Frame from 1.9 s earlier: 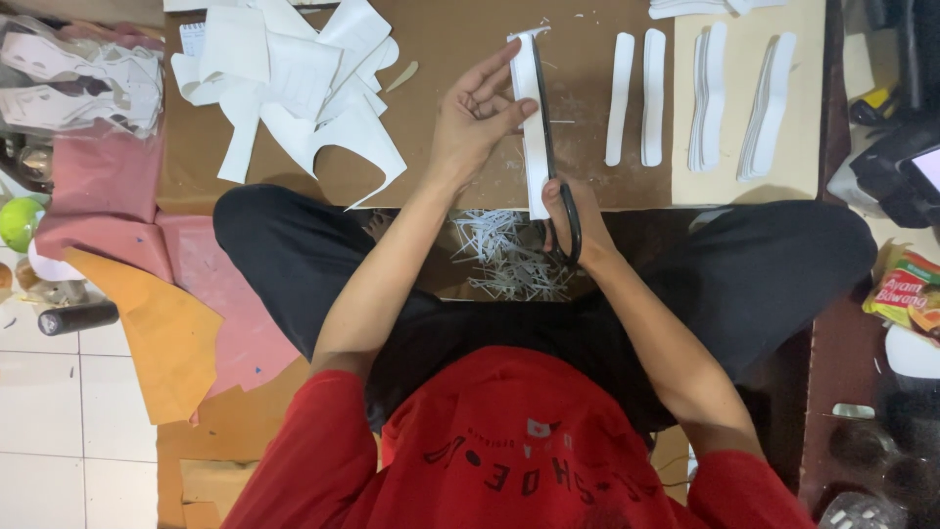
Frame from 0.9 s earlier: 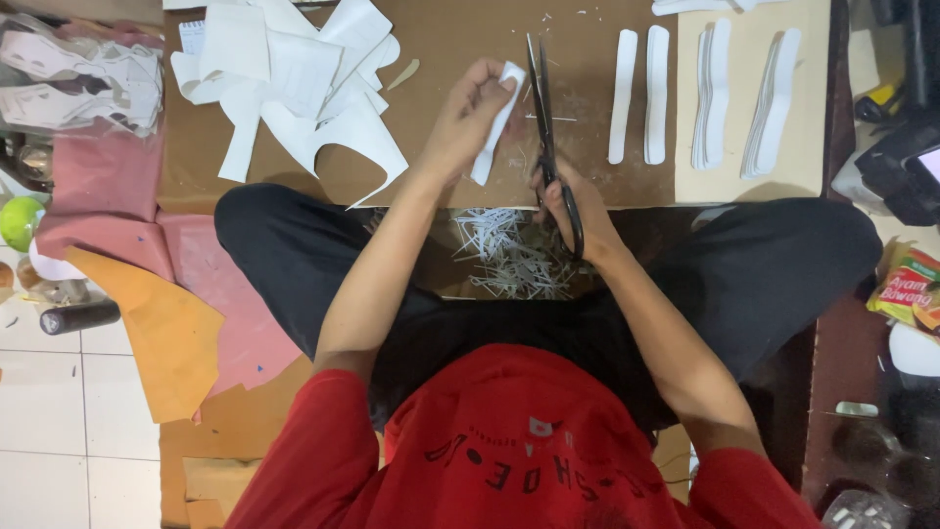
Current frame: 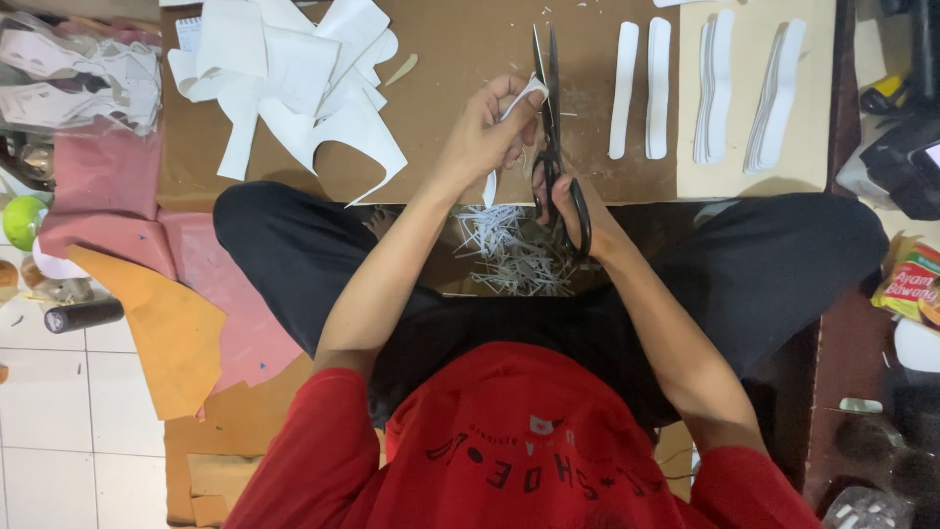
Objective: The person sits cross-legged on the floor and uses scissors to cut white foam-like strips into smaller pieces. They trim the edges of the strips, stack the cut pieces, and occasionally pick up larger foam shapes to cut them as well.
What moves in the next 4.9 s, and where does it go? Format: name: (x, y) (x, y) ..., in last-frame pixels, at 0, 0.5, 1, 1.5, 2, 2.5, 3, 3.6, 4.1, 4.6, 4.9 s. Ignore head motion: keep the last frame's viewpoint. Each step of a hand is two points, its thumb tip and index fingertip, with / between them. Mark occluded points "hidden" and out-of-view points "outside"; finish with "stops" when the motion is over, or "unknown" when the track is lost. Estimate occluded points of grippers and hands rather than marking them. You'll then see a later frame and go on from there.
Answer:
white foam strip: (502, 135) (497, 133) (495, 126) (483, 117) (479, 92) (502, 25) (521, 38) (523, 37) (529, 48) (509, 45) (524, 51)
left hand: (537, 96)/(539, 105) (536, 102)/(540, 108) (539, 106)/(539, 118) (528, 116)/(522, 126) (514, 101)/(493, 87) (528, 73)/(509, 39) (535, 85)/(519, 44) (530, 88)/(516, 31) (534, 101)/(521, 43) (515, 78)/(500, 15) (531, 96)/(520, 28)
right hand: (563, 180)/(532, 186) (565, 181)/(537, 194) (581, 187)/(536, 203) (577, 187)/(551, 216) (580, 186)/(557, 221) (564, 176)/(540, 201) (575, 172)/(541, 199) (562, 179)/(544, 204) (561, 178)/(545, 208) (549, 185)/(543, 218) (559, 184)/(544, 210)

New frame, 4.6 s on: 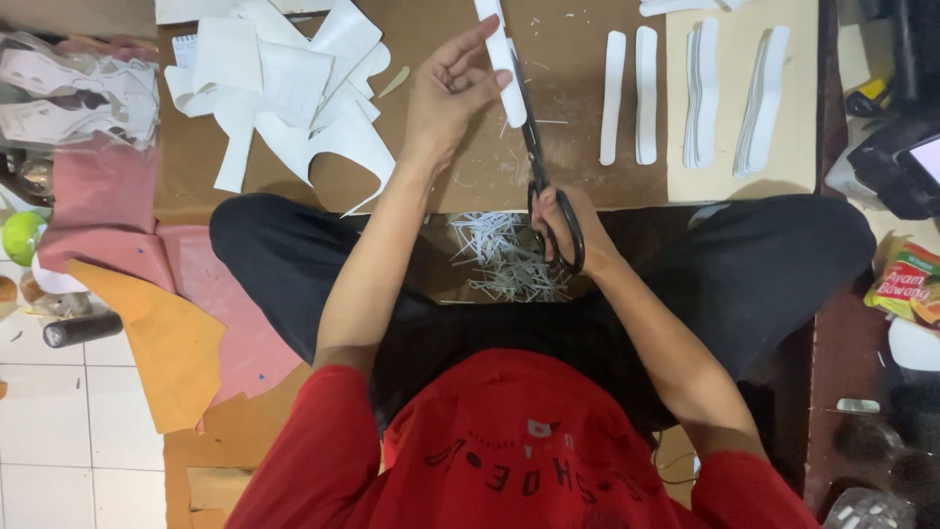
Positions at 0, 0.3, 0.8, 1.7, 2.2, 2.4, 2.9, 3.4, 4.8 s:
white foam strip: (501, 56) (516, 61) (514, 62) (533, 82) (531, 82) (520, 95) (533, 110) (530, 114) (507, 160)
left hand: (508, 88)/(491, 27) (523, 105)/(512, 39) (520, 101)/(508, 38) (537, 110)/(528, 50) (535, 108)/(526, 48) (515, 88)/(496, 23) (533, 108)/(521, 46) (526, 110)/(518, 48) (532, 96)/(541, 109)
right hand: (543, 192)/(538, 224) (552, 191)/(539, 216) (544, 192)/(540, 216) (551, 183)/(537, 201) (545, 181)/(541, 207) (544, 192)/(538, 216) (552, 186)/(538, 212) (543, 189)/(540, 213) (551, 198)/(527, 188)

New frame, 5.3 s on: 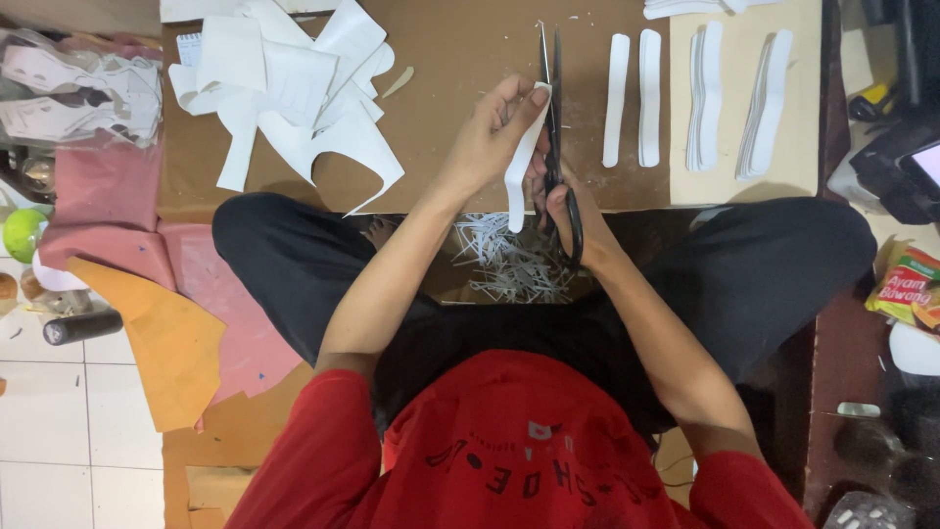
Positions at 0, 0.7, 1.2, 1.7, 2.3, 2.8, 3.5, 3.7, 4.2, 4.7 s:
black scissors: (554, 159) (558, 154) (554, 158) (549, 168) (553, 168) (658, 110) (533, 139) (506, 138) (505, 142) (532, 149)
white foam strip: (519, 159) (508, 149) (482, 138) (472, 125) (464, 134) (563, 191) (520, 80) (517, 72) (523, 80) (569, 118)
left hand: (542, 93)/(551, 104) (545, 102)/(547, 117) (528, 108)/(533, 115) (516, 120)/(516, 128) (510, 118)/(503, 138) (570, 190)/(575, 191) (517, 88)/(514, 74) (512, 70)/(507, 52) (518, 80)/(513, 66) (571, 112)/(568, 99)
right hand: (558, 191)/(525, 163) (571, 189)/(539, 198) (571, 198)/(548, 207) (575, 212)/(548, 218) (557, 199)/(561, 210) (601, 138)/(631, 126) (535, 169)/(560, 144) (526, 172)/(538, 142) (514, 183)/(543, 160) (567, 157)/(569, 163)

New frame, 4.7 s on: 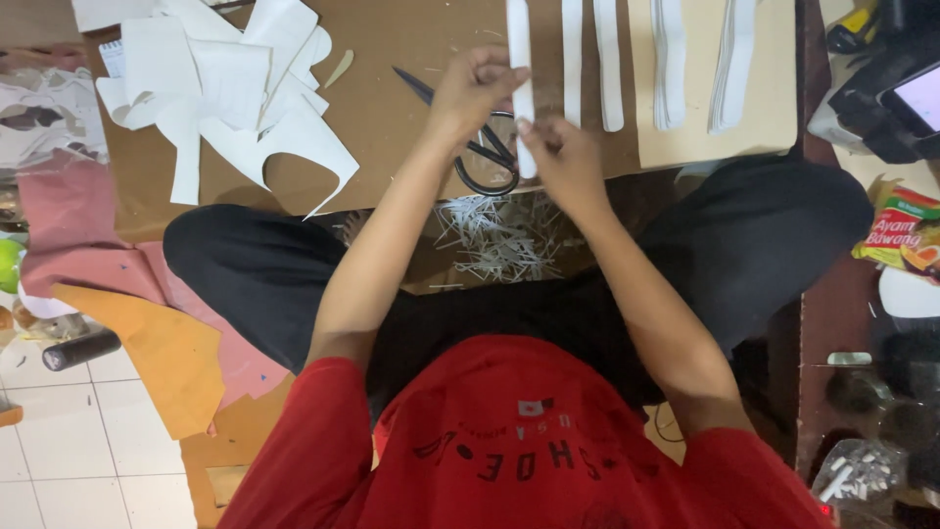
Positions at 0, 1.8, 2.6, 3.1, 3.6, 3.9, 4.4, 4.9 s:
white foam strip: (521, 85) hidden hidden (508, 54) (530, 58) (531, 57) (528, 60) (532, 66)
thin stack of white foam strips: (571, 62) (571, 62) (571, 62) (587, 70) (566, 59) (566, 59) (566, 59) (569, 39)
thicker stack of white foam strips: (608, 62) (647, 103) (661, 103) (630, 37) (622, 20) (622, 35) (613, 25) (627, 49)
right hand: (523, 128)/(529, 134) (657, 73)/(657, 67) (674, 72)/(677, 68) (592, 66)/(600, 56) (597, 54)/(605, 41) (616, 61)/(637, 48) (594, 45)/(608, 21) (566, 74)/(572, 56)

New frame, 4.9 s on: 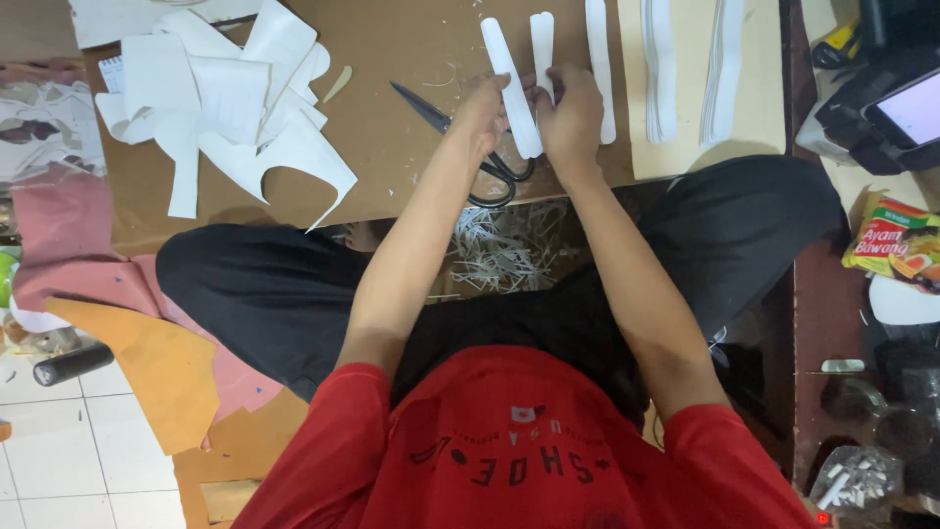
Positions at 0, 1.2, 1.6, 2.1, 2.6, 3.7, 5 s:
white foam strip: (510, 88) (522, 21) (514, 9) (516, 31) (516, 31) (516, 31) hidden
thin stack of white foam strips: (543, 62) hidden hidden hidden hidden hidden (524, 60)
thicker stack of white foam strips: (601, 71) (606, 61) (600, 57) (585, 41) (576, 46) (571, 47) (589, 54)
left hand: (502, 79)/(511, 76) (524, 49)/(504, 38) (534, 47)/(526, 31) (573, 57)/(587, 55) (564, 68)/(579, 62) (551, 57)/(563, 61) (524, 41)/(513, 57)
right hand: (543, 96)/(548, 78) (603, 82)/(627, 73) (590, 92)/(614, 81) (584, 84)/(603, 65) (586, 78)/(599, 58) (575, 73)/(601, 43) (587, 94)/(604, 63)

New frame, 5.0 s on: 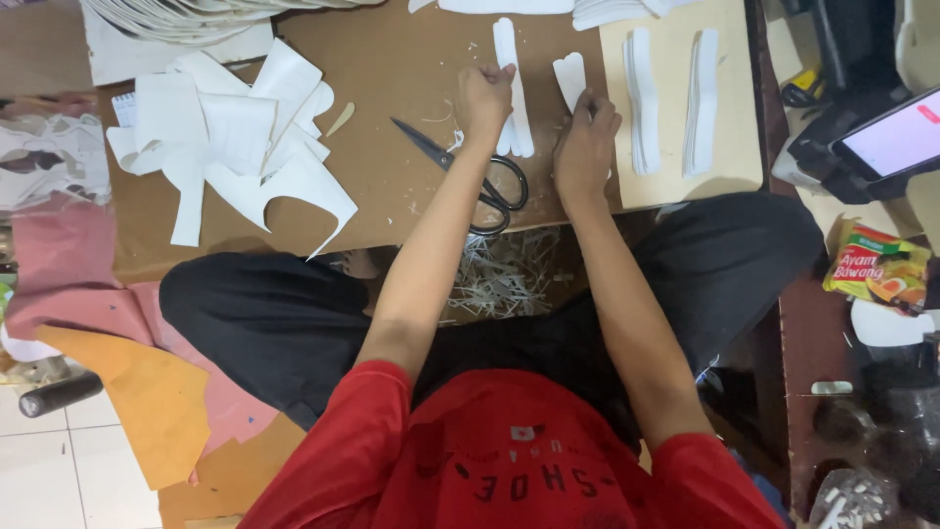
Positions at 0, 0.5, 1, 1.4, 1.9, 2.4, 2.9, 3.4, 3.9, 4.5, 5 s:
thin stack of white foam strips: (511, 88) (509, 83) (525, 75) (534, 76) hidden hidden hidden hidden hidden hidden hidden
thicker stack of white foam strips: (573, 84) (566, 90) (596, 77) (553, 81) (546, 74) (612, 69) (584, 76) (551, 76) (546, 16) (583, 13) (579, 31)
thin white foam trimmings: (457, 141) (457, 141) hidden hidden hidden (465, 92) (441, 100) hidden hidden hidden hidden
left hand: (511, 71)/(500, 85) (508, 81)/(498, 84) (522, 64)/(524, 59) (535, 70)/(551, 72) (533, 98)/(539, 71) (469, 99)/(474, 97) (446, 96)/(457, 87) (521, 240)/(532, 208) (483, 75)/(493, 61) (514, 27)/(515, 25) (526, 167)/(541, 170)
right hand: (572, 121)/(587, 92) (574, 129)/(592, 90) (601, 82)/(612, 53) (555, 90)/(562, 70) (548, 78)/(557, 55) (627, 52)/(636, 13) (593, 62)/(599, 29) (558, 80)/(564, 48) (571, 59)/(585, 1) (595, 61)/(617, 24) (596, 73)/(613, 32)

